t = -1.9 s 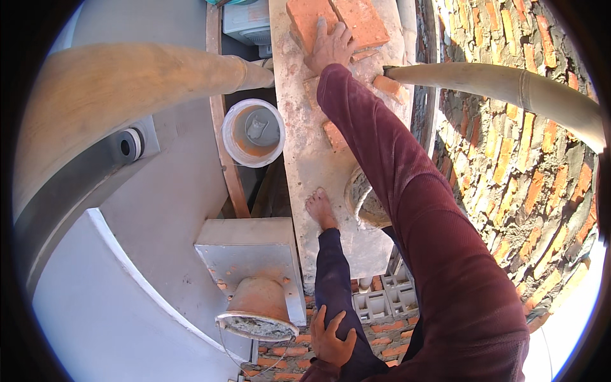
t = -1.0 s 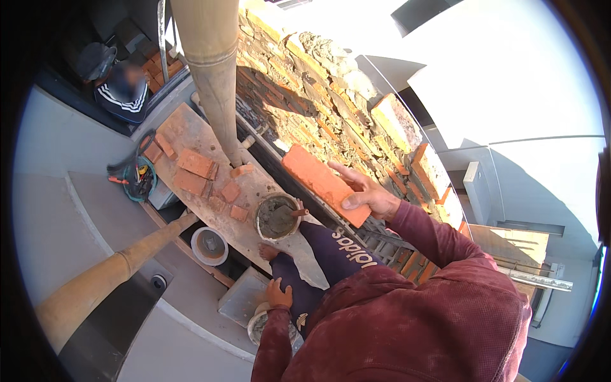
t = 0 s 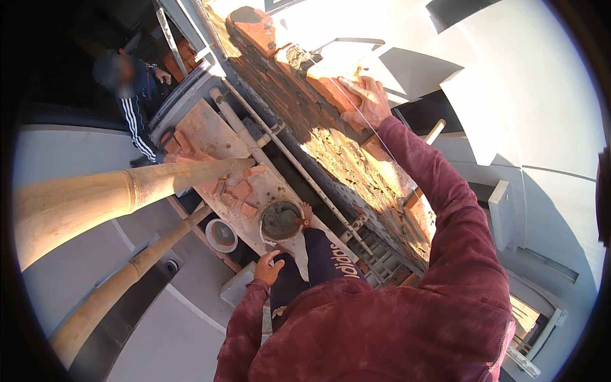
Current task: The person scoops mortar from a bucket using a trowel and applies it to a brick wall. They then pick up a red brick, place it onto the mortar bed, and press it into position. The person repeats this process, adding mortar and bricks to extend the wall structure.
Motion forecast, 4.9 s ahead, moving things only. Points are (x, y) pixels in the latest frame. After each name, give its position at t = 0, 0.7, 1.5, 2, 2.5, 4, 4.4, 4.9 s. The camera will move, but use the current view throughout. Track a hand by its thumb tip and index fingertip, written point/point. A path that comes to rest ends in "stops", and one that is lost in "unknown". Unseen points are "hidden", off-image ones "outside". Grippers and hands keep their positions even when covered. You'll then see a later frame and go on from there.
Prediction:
red clay brick: (336, 88) (340, 90) (403, 92) (403, 92) (327, 92) (334, 98) (331, 94) (331, 94)
metal masonry trowel: (294, 223) (294, 223) (288, 219) (354, 183) (367, 84) (333, 65) (336, 57) (281, 129)
left hand: (282, 262)/(277, 251) (278, 269)/(273, 259) (287, 311)/(278, 297) (294, 165)/(288, 160) (348, 117)/(316, 103) (349, 117)/(317, 103) (342, 129)/(319, 116) unknown
right hand: (347, 117)/(341, 82) (354, 105)/(360, 72) (297, 230)/(295, 223) (387, 244)/(389, 223) (391, 139)/(394, 121) (361, 98)/(359, 87) (375, 105)/(376, 95) (294, 169)/(299, 168)

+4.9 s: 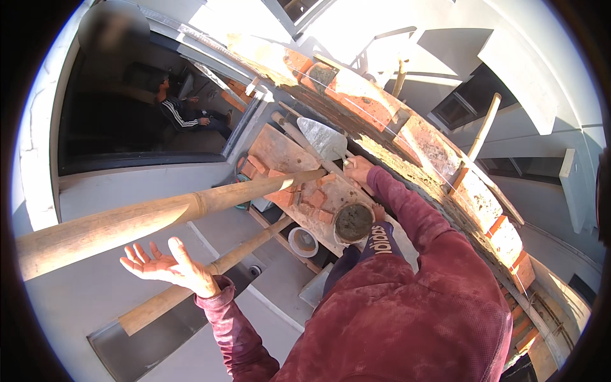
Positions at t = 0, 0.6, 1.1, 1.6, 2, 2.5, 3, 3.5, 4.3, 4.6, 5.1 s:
metal masonry trowel: (327, 142) (339, 129) (375, 158) (370, 222) (376, 198) (357, 69) (378, 78) (360, 86) (413, 123) (438, 130) (463, 175)
left hand: (173, 239)/(126, 255) (139, 197)/(107, 229) (138, 196)/(104, 232) (132, 194)/(125, 186) (139, 196)/(112, 225) (141, 211)/(106, 242) (131, 213)/(111, 228) (124, 234)/(107, 243) (121, 227)/(117, 219) (127, 209)/(118, 216) (141, 195)/(101, 234)
right hand: (344, 175)/(348, 174) (357, 155)/(360, 153) (394, 183)/(398, 181) (385, 240)/(387, 237) (403, 238)/(408, 225) (411, 106)/(402, 88) (402, 104)/(397, 92) (391, 114)/(389, 108) (447, 152)/(441, 147) (472, 161)/(465, 157) (490, 205)/(489, 194)

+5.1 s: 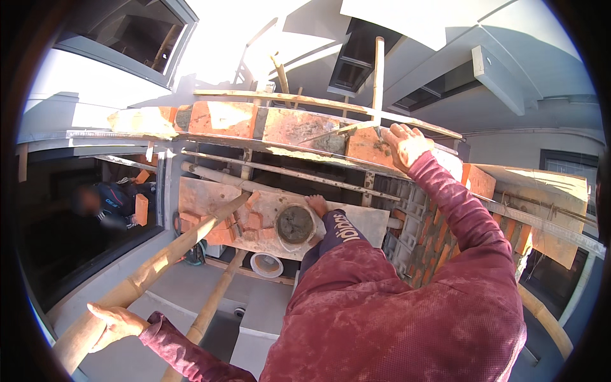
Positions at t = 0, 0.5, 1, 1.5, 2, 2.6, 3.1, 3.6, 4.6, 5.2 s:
metal masonry trowel: (346, 130) (341, 183) (360, 153) (372, 166) (414, 210) (416, 137) (324, 158) (333, 169) (365, 206) (317, 190)
left hand: (91, 294)/(84, 338) (149, 278)/(124, 311) (305, 206)/(299, 181) unknown
right hand: (391, 141)/(384, 132) (362, 222)/(370, 211) (362, 190)/(364, 185) (373, 200)/(372, 189) (422, 252)/(428, 246) (428, 192)/(433, 171) (342, 192)/(345, 181) (362, 198)/(360, 183) (379, 223)/(383, 216) (335, 200)/(337, 193)

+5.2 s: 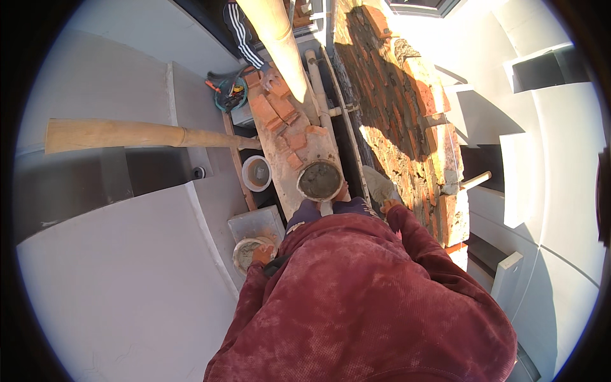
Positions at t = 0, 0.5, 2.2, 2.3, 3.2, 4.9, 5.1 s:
metal masonry trowel: (379, 186) (383, 179) (330, 164) (328, 167) (320, 167) (412, 34) (422, 39)
left hand: (274, 246)/(268, 246) (272, 226)/(273, 225) (302, 230)/(299, 222) (301, 230)/(298, 223) (296, 230)/(293, 223) (295, 33)/outside (300, 31)/outside
right hand: (379, 206)/(383, 204) (383, 205)/(386, 196) (341, 177)/(343, 174) (338, 179)/(339, 176) (325, 188)/(327, 182) (417, 65)/(418, 66) (435, 71)/(435, 69)

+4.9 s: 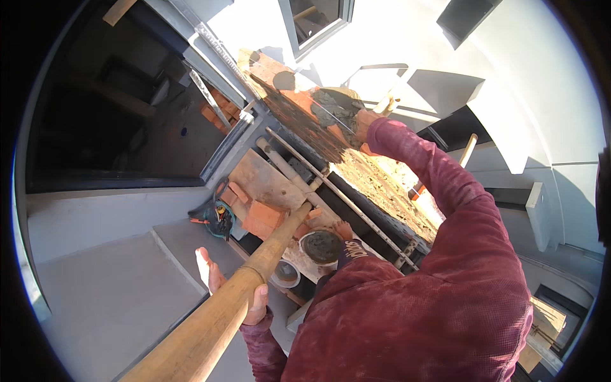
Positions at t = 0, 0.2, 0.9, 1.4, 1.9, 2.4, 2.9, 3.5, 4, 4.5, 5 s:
metal masonry trowel: (342, 103) (355, 103) (362, 102) (351, 92) (326, 107) (364, 114) (362, 227) (324, 243) (338, 239) (324, 248) (323, 249)
left hand: (266, 286)/(209, 262) (269, 283)/(211, 258) (262, 291)/(207, 262) (261, 291)/(205, 263) (263, 288)/(209, 260) (270, 286)/(219, 259) (281, 290)/(203, 265) (360, 313)/(351, 309) (356, 314)/(350, 310) (358, 315)/(352, 311) (352, 316)/(345, 310)
right hand: (367, 137)/(367, 135) (386, 132)/(384, 128) (394, 124)/(392, 119) (377, 114)/(378, 108) (364, 109)/(353, 98) (419, 119)/(400, 108) (401, 240)/(403, 229) (326, 236)/(327, 231) (345, 238)/(347, 233) (334, 260)/(334, 257) (343, 262)/(341, 260)

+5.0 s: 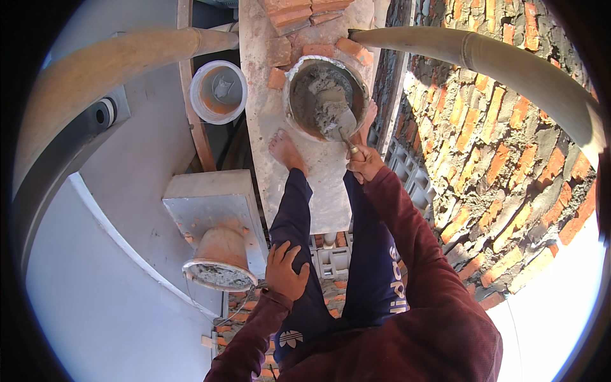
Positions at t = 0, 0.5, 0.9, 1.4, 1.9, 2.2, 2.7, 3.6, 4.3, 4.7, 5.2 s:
metal masonry trowel: (337, 117) (540, 303) hidden hidden hidden hidden hidden (508, 187) (329, 102) (338, 115) (326, 120)
right hand: (348, 165)/(349, 159) (499, 344)/(503, 339) unknown

